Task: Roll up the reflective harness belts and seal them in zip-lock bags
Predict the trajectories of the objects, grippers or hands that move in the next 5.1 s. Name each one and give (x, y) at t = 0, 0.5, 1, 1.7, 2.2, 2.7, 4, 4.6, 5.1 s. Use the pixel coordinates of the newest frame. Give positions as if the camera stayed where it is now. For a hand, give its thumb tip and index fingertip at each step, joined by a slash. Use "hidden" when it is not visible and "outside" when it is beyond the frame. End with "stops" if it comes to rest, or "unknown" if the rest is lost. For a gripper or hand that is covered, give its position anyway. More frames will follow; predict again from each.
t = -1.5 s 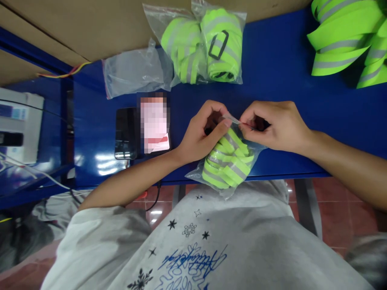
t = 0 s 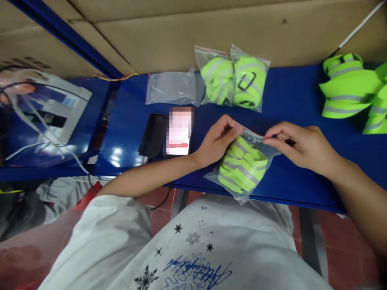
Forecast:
zip-lock bag with rolled reflective harness: (242, 165) (256, 144) (293, 122) (273, 83) stops
neon reflective harness belt with black buckle: (378, 105) (378, 105) (378, 105) (378, 105) outside outside (298, 160) (294, 144) (293, 135)
left hand: (246, 127)/(236, 132) (239, 122)/(243, 111) (247, 148)/(258, 142) (190, 92)/(191, 88) (196, 94)/(196, 94) (202, 98)/(203, 98) (269, 155)/(279, 139) (245, 137)/(250, 116) (261, 156)/(276, 139)
right hand: (265, 145)/(266, 142) (285, 118)/(284, 116) (304, 148)/(309, 135) (290, 101)/(289, 82) outside outside (321, 160)/outside (330, 155)/(357, 130) (286, 148)/(296, 126)

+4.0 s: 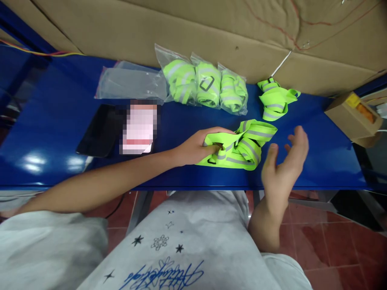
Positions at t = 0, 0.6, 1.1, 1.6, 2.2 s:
neon reflective harness belt with black buckle: (240, 146) (238, 137) (237, 131) (255, 137) (257, 136)
left hand: (227, 149)/(234, 136) (208, 134)/(212, 116) (222, 151)/(232, 136) (217, 144)/(223, 137) (211, 143)/(217, 141)
right hand: (260, 151)/(288, 122) (266, 148)/(279, 130) (240, 144)/(246, 127) unknown

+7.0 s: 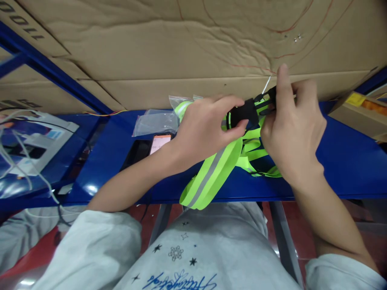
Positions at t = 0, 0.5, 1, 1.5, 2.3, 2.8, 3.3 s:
neon reflective harness belt with black buckle: (239, 145) (237, 144) (228, 147) (226, 117) (242, 104) (247, 115) (262, 99)
left hand: (242, 119)/(245, 108) (244, 113)/(244, 101) (240, 107)/(254, 89) (235, 65)/(250, 16) (240, 14)/outside (238, 10)/(255, 22) (244, 8)/(271, 45)
right hand: (275, 113)/(277, 68) (280, 105)/(284, 55) (254, 106)/(255, 53) (247, 137)/(226, 38) (254, 22)/(238, 53) (265, 28)/(243, 70) outside/(256, 38)

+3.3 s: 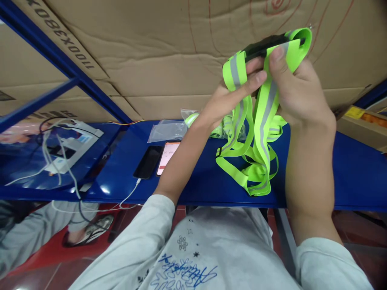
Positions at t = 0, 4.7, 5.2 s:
neon reflective harness belt with black buckle: (257, 113) (254, 108) (242, 108)
left hand: (241, 52)/(263, 73) (239, 72)/(269, 56) (250, 84)/(261, 44)

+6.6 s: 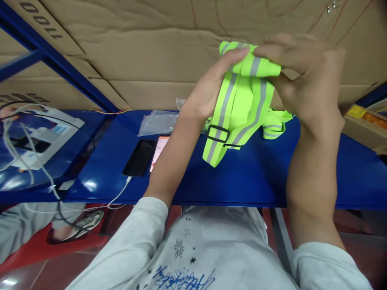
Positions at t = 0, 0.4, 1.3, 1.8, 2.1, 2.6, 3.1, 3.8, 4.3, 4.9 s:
neon reflective harness belt with black buckle: (245, 93) (255, 88) (241, 166) (232, 154) (240, 150) (241, 163) (216, 169) (239, 165) (241, 152) (264, 146)
clear empty zip-lock bag: (158, 124) (158, 124) (158, 124) (158, 124) (158, 124) (158, 124) (158, 124) (158, 124) (162, 122) (208, 172)
right hand: (266, 77)/(254, 53) (257, 81)/(266, 64) (251, 161)/(245, 148) (242, 152)/(236, 133) (243, 154)/(240, 141) (243, 164)/(237, 144) (241, 185)/(220, 180) (239, 170)/(236, 155) (236, 155)/(240, 143) (262, 147)/(260, 139)

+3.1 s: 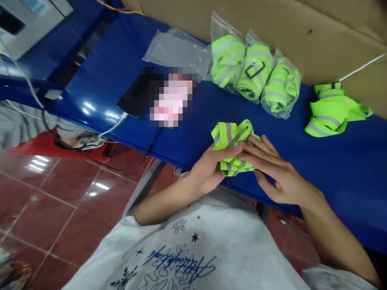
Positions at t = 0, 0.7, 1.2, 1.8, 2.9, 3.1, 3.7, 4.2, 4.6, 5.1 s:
neon reflective harness belt with black buckle: (234, 147) (264, 152) (270, 137) (305, 142) (300, 149) (295, 155) (288, 158) (287, 157) (280, 157) (284, 157)
clear empty zip-lock bag: (177, 53) (177, 53) (181, 51) (219, 145) (235, 140) (234, 144) (233, 148) (233, 149) (228, 148) (234, 155)
right hand: (254, 175)/(236, 164) (261, 160)/(263, 139) (264, 138)/(274, 126) (305, 143)/(304, 130) (300, 149)/(296, 137) (289, 155)/(294, 137) (275, 161)/(299, 137) (270, 167)/(296, 134) (272, 158)/(281, 140) (276, 152)/(292, 143)

